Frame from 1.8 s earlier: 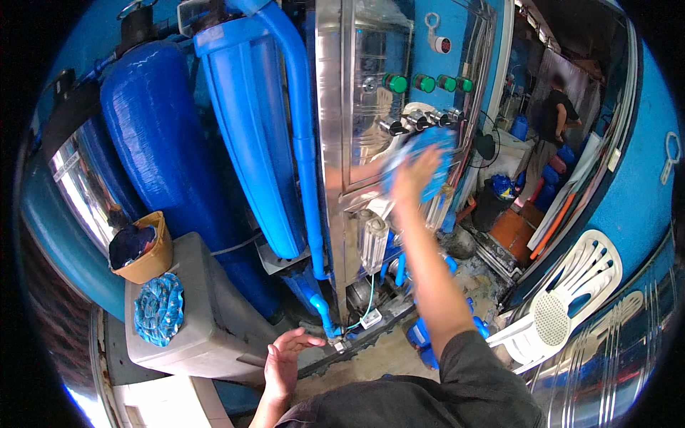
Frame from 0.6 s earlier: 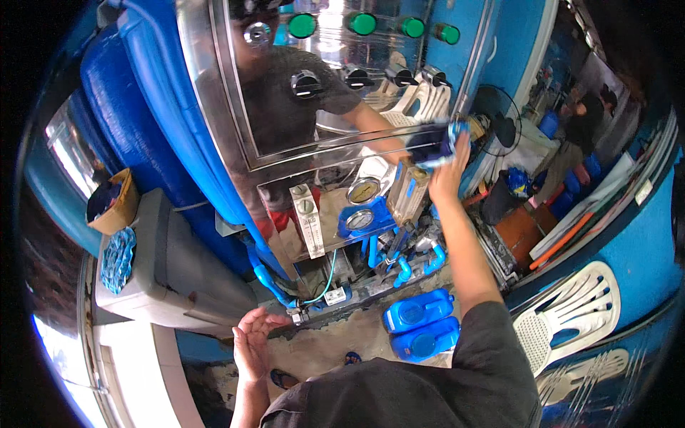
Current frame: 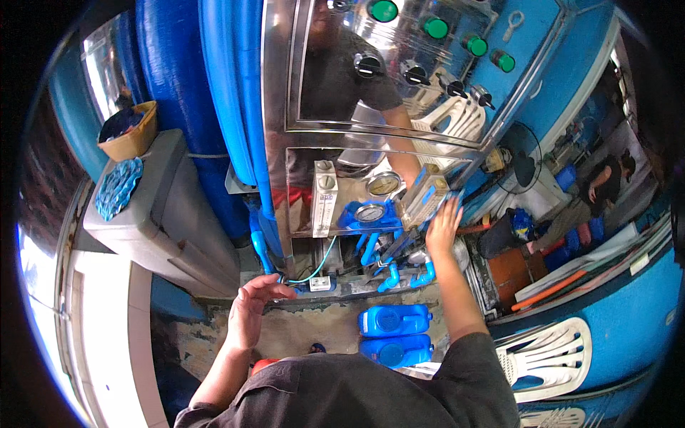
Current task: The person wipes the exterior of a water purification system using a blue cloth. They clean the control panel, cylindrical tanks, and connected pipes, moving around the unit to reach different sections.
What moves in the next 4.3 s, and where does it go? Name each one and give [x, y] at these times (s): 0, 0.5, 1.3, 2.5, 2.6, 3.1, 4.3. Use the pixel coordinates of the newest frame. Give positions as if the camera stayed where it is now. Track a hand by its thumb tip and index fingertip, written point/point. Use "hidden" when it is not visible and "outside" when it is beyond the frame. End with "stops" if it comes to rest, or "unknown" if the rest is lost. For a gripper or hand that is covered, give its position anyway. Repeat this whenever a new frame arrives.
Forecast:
blue patterned cloth with navy backing: [452, 203] [475, 156] [366, 167] [363, 220] [375, 204] [392, 183] [380, 205]
left hand: [239, 290]/[276, 279] [241, 297]/[276, 283] [216, 298]/[250, 286] [213, 317]/[244, 300] [211, 316]/[241, 299] [211, 314]/[242, 298] [216, 308]/[245, 297]
right hand: [436, 212]/[448, 193] [476, 153]/[502, 151] [360, 199]/[358, 176] [337, 229]/[348, 207] [342, 221]/[358, 200] [357, 203]/[387, 186] [355, 217]/[377, 201]

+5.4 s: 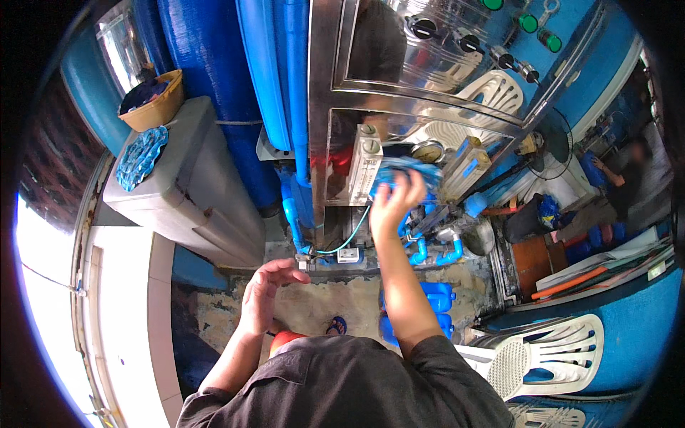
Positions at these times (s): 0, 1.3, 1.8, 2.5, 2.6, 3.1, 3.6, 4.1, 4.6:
blue patterned cloth with navy backing: [407, 175] [377, 200] [361, 233] [329, 162] [327, 186] [331, 147] [332, 196] [390, 205] [382, 200]
left hand: [260, 274]/[292, 262] [236, 301]/[265, 281] [225, 293]/[255, 278] [147, 246]/[174, 242] [145, 241]/[171, 237] [147, 237]/[173, 236] [151, 234]/[175, 232] [160, 231]/[184, 228] [203, 218]/[230, 217]
right hand: [388, 189]/[399, 178] [367, 214]/[372, 202] [366, 233]/[368, 225] [308, 164]/[323, 148] [311, 190]/[327, 179] [302, 152]/[328, 133] [311, 195]/[339, 191] [409, 207]/[419, 200] [380, 201]/[394, 205]

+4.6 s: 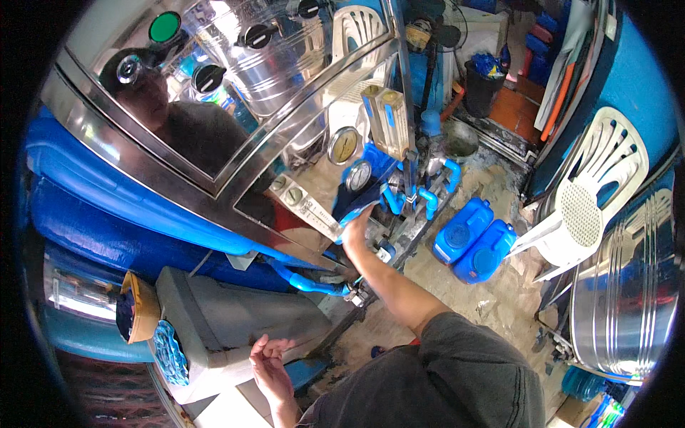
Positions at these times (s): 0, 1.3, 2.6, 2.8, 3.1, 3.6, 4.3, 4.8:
blue patterned cloth with navy backing: [359, 200] [413, 114] [357, 66] [343, 126] [351, 147] [358, 164] [370, 177] [378, 189]
left hand: [249, 358]/[265, 338] [298, 346]/[313, 320] [283, 386]/[296, 358] [281, 394]/[295, 368] [285, 405]/[297, 380] [279, 405]/[293, 381] [278, 395]/[292, 369] [286, 390]/[300, 368]
right hand: [357, 203]/[371, 192] [405, 113]/[407, 103] [331, 79]/[374, 54] [337, 154]/[352, 119] [350, 185]/[342, 154] [355, 180]/[364, 154] [371, 175]/[375, 160] [392, 177]/[387, 173]

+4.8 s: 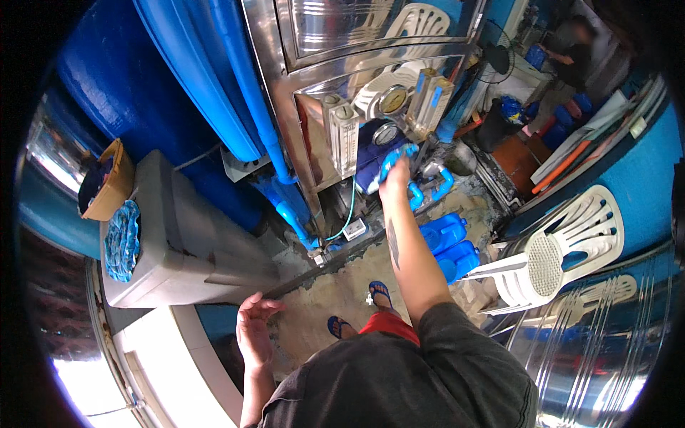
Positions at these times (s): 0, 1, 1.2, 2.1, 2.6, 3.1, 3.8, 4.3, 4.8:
blue patterned cloth with navy backing: [385, 160] [379, 160] [400, 167] [414, 169] [416, 164] [407, 182] [429, 153] [408, 172] [491, 78]
left hand: [238, 314]/[260, 295] [324, 266]/[340, 248] [325, 270]/[339, 252] [332, 289]/[343, 272] [322, 303]/[332, 286] [328, 291]/[338, 278] [323, 285]/[334, 269] [311, 276]/[323, 255] [295, 256]/[308, 235]
right hand: [402, 155]/[399, 151] [365, 171]/[386, 156] [412, 154]/[420, 153] [409, 163]/[424, 159] [415, 155]/[428, 146] [401, 177]/[417, 171] [429, 154]/[432, 146] [406, 175]/[410, 163] [503, 74]/[504, 69]

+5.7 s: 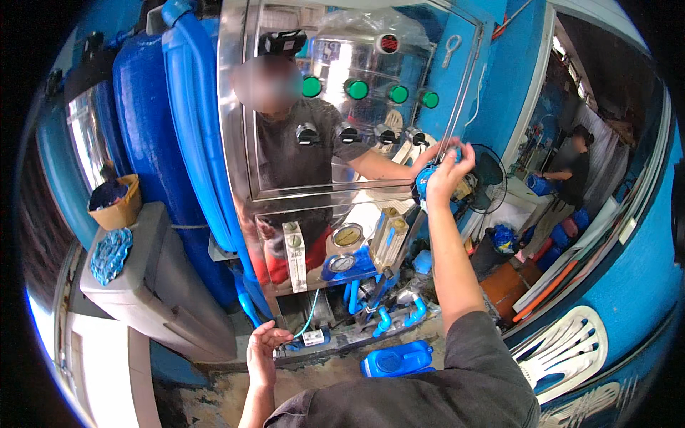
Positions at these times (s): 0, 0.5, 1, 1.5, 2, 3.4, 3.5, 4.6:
blue patterned cloth with navy backing: [430, 180] [497, 110] [476, 69] [451, 158] [478, 42] [342, 22] [367, 20] hidden
left hand: [251, 334]/[271, 323] [219, 343]/[240, 333] [207, 331]/[228, 323] [231, 324]/[254, 318] [199, 342]/[224, 336] [201, 339]/[230, 335] [199, 339]/[229, 334] [198, 313]/[215, 290]
right hand: [451, 153]/[462, 147] [522, 105]/[527, 116] [475, 83]/[495, 64] [456, 169]/[463, 142] [444, 19]/[476, 21] [311, 49]/[327, 1] [338, 38]/outside [381, 0]/outside

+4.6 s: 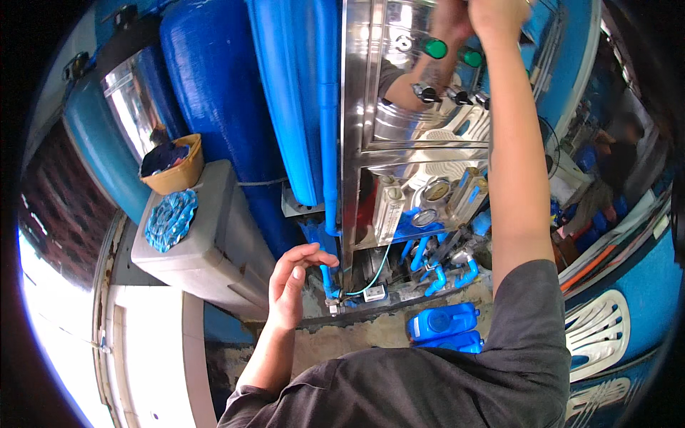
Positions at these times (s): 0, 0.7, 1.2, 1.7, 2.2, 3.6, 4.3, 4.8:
blue patterned cloth with navy backing: hidden [466, 43] [522, 47] [548, 31] [520, 36] [411, 102] [443, 96] [487, 100]
left hand: [301, 270]/[316, 245] [298, 276]/[321, 255] [273, 282]/[296, 261] unknown
right hand: outside [475, 63]/[466, 38] [512, 49]/[532, 43] [533, 41]/[541, 20] [532, 56]/[516, 29] [419, 76]/[437, 78] [470, 97]/[475, 79] [501, 99]/[495, 85]

